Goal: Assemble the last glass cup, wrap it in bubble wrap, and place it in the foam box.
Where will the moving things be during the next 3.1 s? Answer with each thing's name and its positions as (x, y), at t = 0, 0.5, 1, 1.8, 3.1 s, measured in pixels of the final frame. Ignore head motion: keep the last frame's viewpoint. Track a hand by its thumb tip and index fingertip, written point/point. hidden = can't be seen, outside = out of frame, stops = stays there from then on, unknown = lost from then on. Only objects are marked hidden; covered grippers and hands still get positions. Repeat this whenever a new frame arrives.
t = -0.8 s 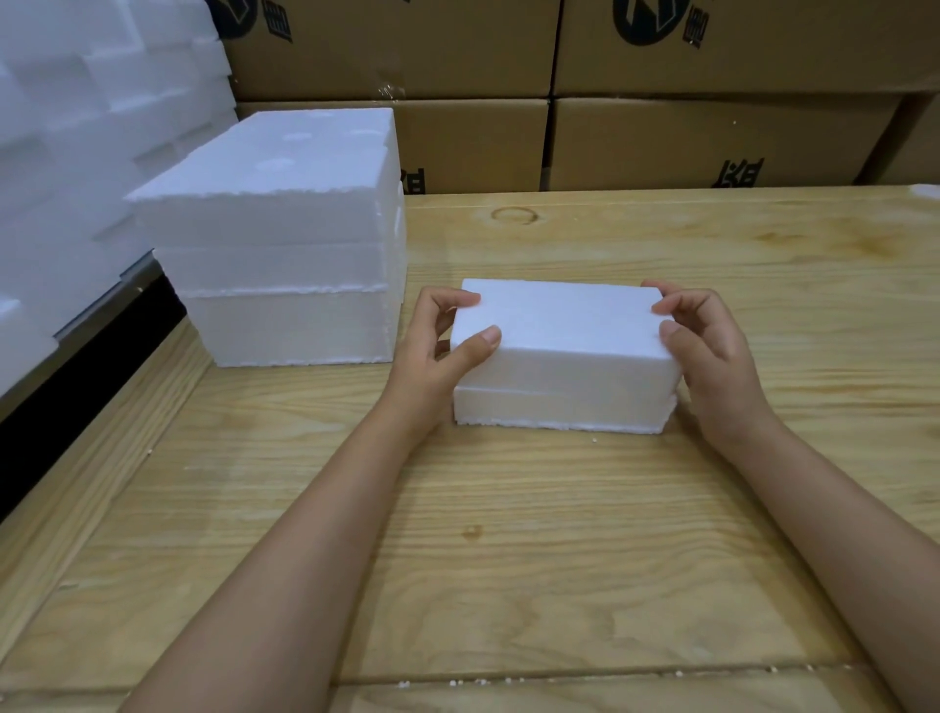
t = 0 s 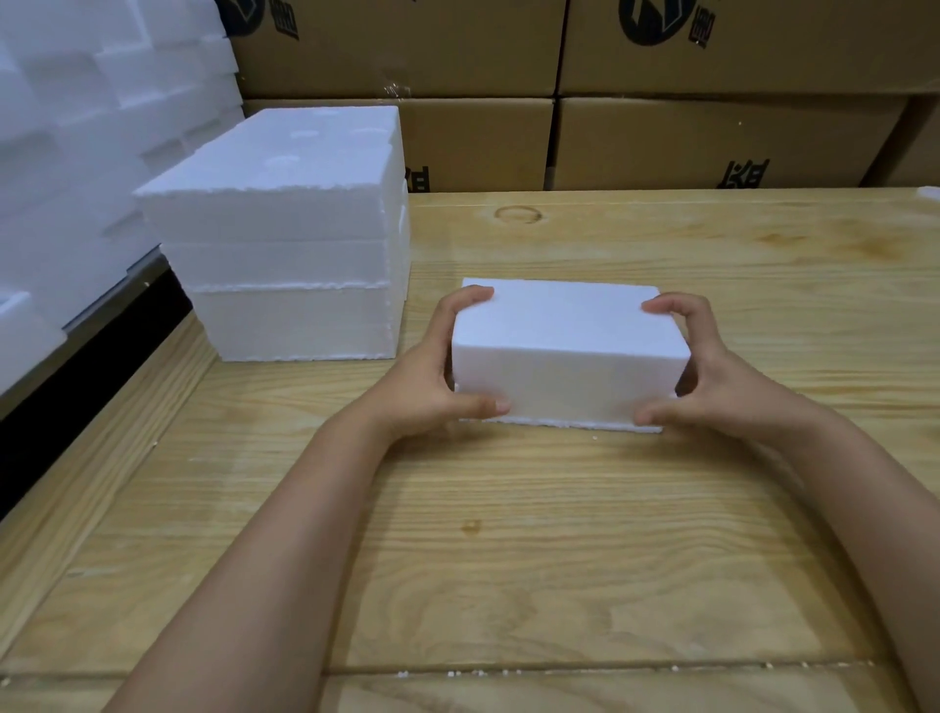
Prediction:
small white foam box: (567, 354) (573, 334) (574, 309) (550, 324) (479, 244)
left hand: (504, 410)/(498, 297) (498, 376)/(464, 259) (477, 312)/(485, 281) (475, 364)/(442, 276) (500, 369)/(488, 356)
right hand: (632, 427)/(646, 312) (635, 396)/(644, 280) (654, 342)/(639, 268) (593, 386)/(619, 284) (528, 295)/(594, 222)

